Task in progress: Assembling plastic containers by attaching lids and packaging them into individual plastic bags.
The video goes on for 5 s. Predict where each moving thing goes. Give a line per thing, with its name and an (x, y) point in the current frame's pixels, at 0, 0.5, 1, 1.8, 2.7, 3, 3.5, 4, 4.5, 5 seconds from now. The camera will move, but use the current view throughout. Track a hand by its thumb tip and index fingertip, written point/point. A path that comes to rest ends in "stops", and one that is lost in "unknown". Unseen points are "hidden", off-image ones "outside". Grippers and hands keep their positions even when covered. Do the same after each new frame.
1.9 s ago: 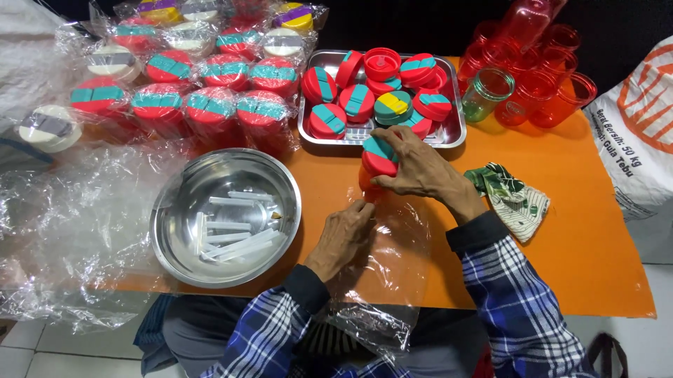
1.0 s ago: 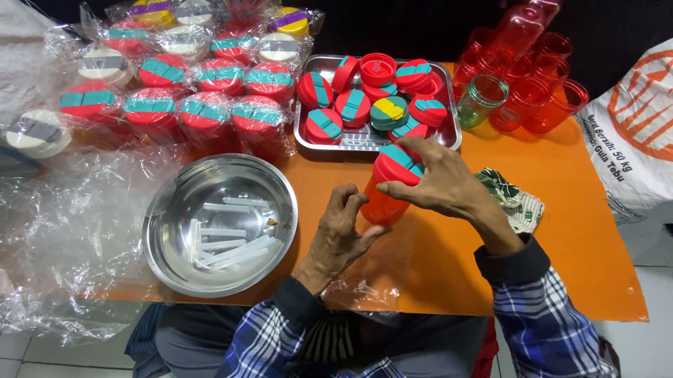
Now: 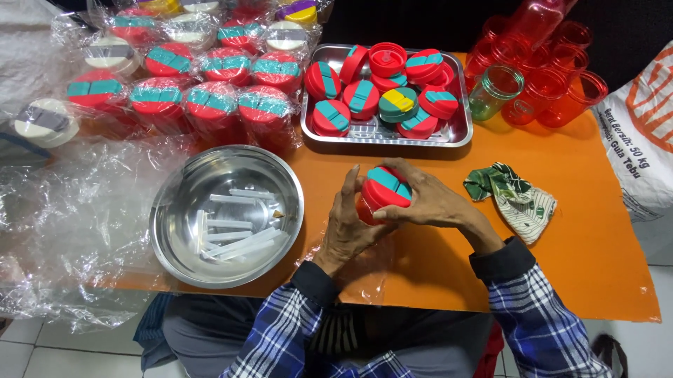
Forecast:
red container with red and teal lid: (383, 195) (384, 190) (385, 180) (391, 179) (378, 209) (373, 208) (376, 208) (377, 215) stops
clear plastic bag: (363, 252) (369, 242) (367, 237) (377, 234) (377, 216) (375, 209) (377, 209) (379, 200) (381, 192) (386, 190)
left hand: (401, 222)/(356, 165) (408, 214)/(353, 159) (412, 206)/(364, 147) (405, 223)/(365, 147) (405, 239)/(351, 168) (397, 233)/(348, 167) (366, 193)/(355, 176) (347, 174)/(354, 165) (354, 159)/(358, 131) (379, 150)/(349, 109)
right hand: (375, 220)/(379, 166) (373, 221)/(373, 156) (370, 204)/(392, 141) (383, 196)/(389, 139) (391, 165)/(375, 159) (385, 190)/(410, 142) (410, 183)/(403, 184) (428, 161)/(421, 159) (439, 148)/(434, 145) (440, 136)/(442, 122)

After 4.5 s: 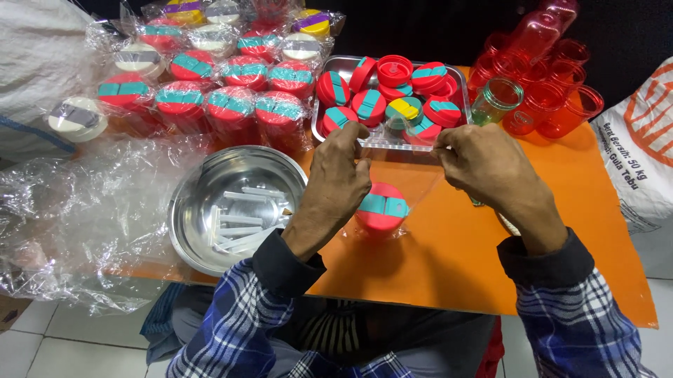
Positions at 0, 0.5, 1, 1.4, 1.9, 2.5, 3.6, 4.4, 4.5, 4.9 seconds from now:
left hand: (362, 160)/(367, 134) (386, 150)/(360, 113) (392, 240)/(334, 175) (408, 231)/(351, 177) (398, 234)/(351, 180) (395, 236)/(358, 185) (382, 213)/(394, 163) (356, 159)/(360, 151) (358, 155)/(356, 135) (381, 221)/(341, 136)
right hand: (442, 152)/(437, 150) (442, 140)/(445, 128) (415, 162)/(404, 173) (383, 217)/(390, 189) (392, 218)/(390, 203) (394, 220)/(387, 205) (446, 189)/(417, 161) (458, 158)/(439, 142) (459, 157)/(444, 141) (438, 218)/(452, 116)

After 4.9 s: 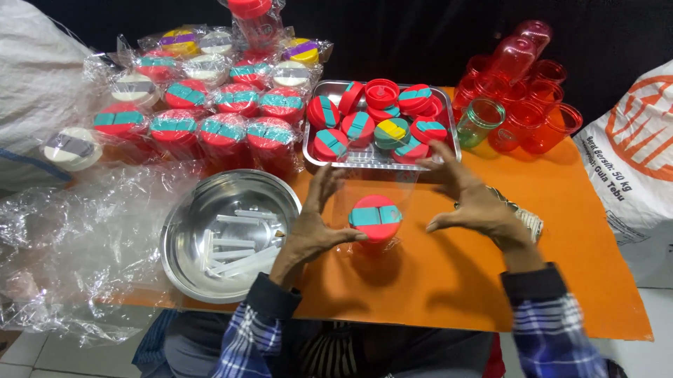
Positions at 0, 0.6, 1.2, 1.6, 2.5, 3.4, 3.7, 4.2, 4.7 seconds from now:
clear plastic bag: (374, 211) (374, 215) (374, 217) (376, 216) (375, 226) (369, 226) stops
left hand: (369, 243)/(329, 161) (370, 216)/(351, 178) (359, 208)/(355, 201) (359, 211)/(353, 209) (320, 196)/(343, 209) (352, 228)/(343, 242) (350, 239)/(340, 236) (349, 241)/(340, 229) (343, 246)/(339, 234)
right hand: (425, 238)/(435, 139) (387, 225)/(387, 193) (396, 213)/(390, 204) (403, 209)/(406, 206) (419, 229)/(404, 233) (407, 221)/(409, 231) (401, 233)/(406, 234) (400, 238)/(401, 227) (405, 236)/(405, 225)

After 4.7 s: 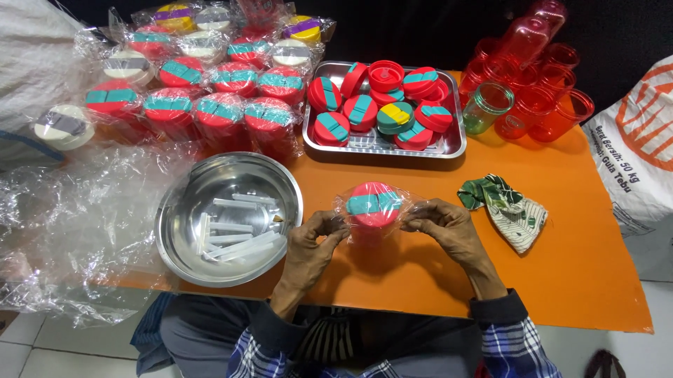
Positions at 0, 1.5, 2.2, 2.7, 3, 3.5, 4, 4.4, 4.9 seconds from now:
red container with red and teal lid: (373, 213) (374, 204) (375, 208) (376, 205) (377, 204) (376, 202) (375, 209) (373, 212) (365, 200)
clear plastic bag: (373, 214) (368, 207) (370, 207) (373, 203) (375, 202) (374, 200) (374, 206) (372, 211) (362, 203)
left hand: (347, 232)/(343, 220) (337, 226)/(314, 185) (406, 235)/(345, 196) (399, 224)/(349, 192) (398, 225)/(348, 187) (397, 229)/(352, 188) (355, 228)/(338, 186) (363, 231)/(344, 195) (339, 177)/(357, 181)
right hand: (410, 224)/(410, 212) (358, 233)/(386, 172) (354, 222)/(396, 184) (358, 222)/(401, 188) (368, 216)/(402, 189) (359, 218)/(403, 188) (354, 239)/(408, 187) (354, 253)/(403, 190) (384, 248)/(412, 209)

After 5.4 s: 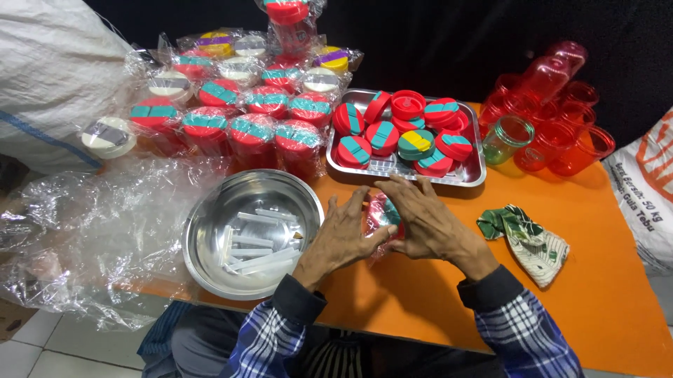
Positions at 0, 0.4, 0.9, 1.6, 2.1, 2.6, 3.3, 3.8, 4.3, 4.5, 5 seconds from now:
red container with red and teal lid: (385, 217) (386, 214) (390, 217) (393, 219) (390, 220) (379, 212) (353, 12) outside stops
clear plastic bag: (383, 219) (384, 214) (387, 218) (389, 221) (385, 222) (374, 214) (349, 10) outside (331, 2) stops
left hand: (395, 230)/(370, 189) (400, 236)/(383, 194) (401, 243)/(386, 192) (382, 199)/(378, 188) (379, 191)/(380, 197) (377, 179)/(379, 187) (312, 30)/outside (291, 32)/outside (299, 35)/outside (301, 33)/outside (326, 45)/outside
right hand: (387, 256)/(376, 184) (384, 235)/(386, 188) (377, 252)/(387, 180) (378, 257)/(426, 190) (395, 255)/(390, 189) (369, 232)/(389, 184) (339, 38)/outside (322, 21)/outside (316, 22)/outside (315, 23)/outside (316, 33)/outside

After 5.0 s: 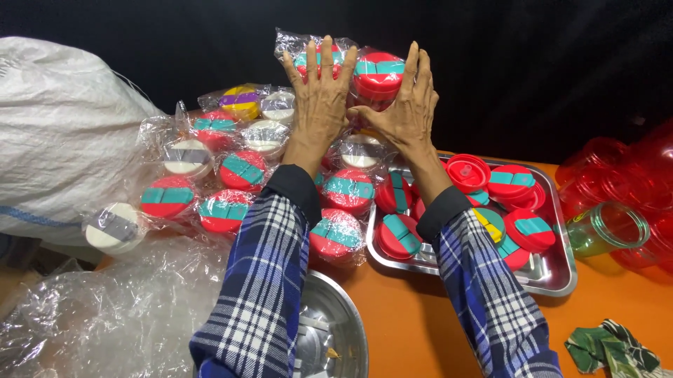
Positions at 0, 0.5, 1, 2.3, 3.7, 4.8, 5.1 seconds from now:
red container with red and teal lid: (376, 84) (376, 103) stops
clear plastic bag: (376, 85) (378, 103) stops
translucent red cup without lid: (656, 155) (656, 155) (656, 155) (656, 155) outside (432, 349) (429, 342)
left hand: (360, 117)/(352, 47) (358, 122)/(355, 49) (372, 175)/(381, 150) (614, 276)/(615, 216) outside outside/(429, 336) outside/(424, 330)
right hand: (348, 106)/(418, 44) (355, 121)/(430, 48) (423, 172)/(442, 155) (659, 268)/outside outside outside/(507, 362) outside/(605, 367)

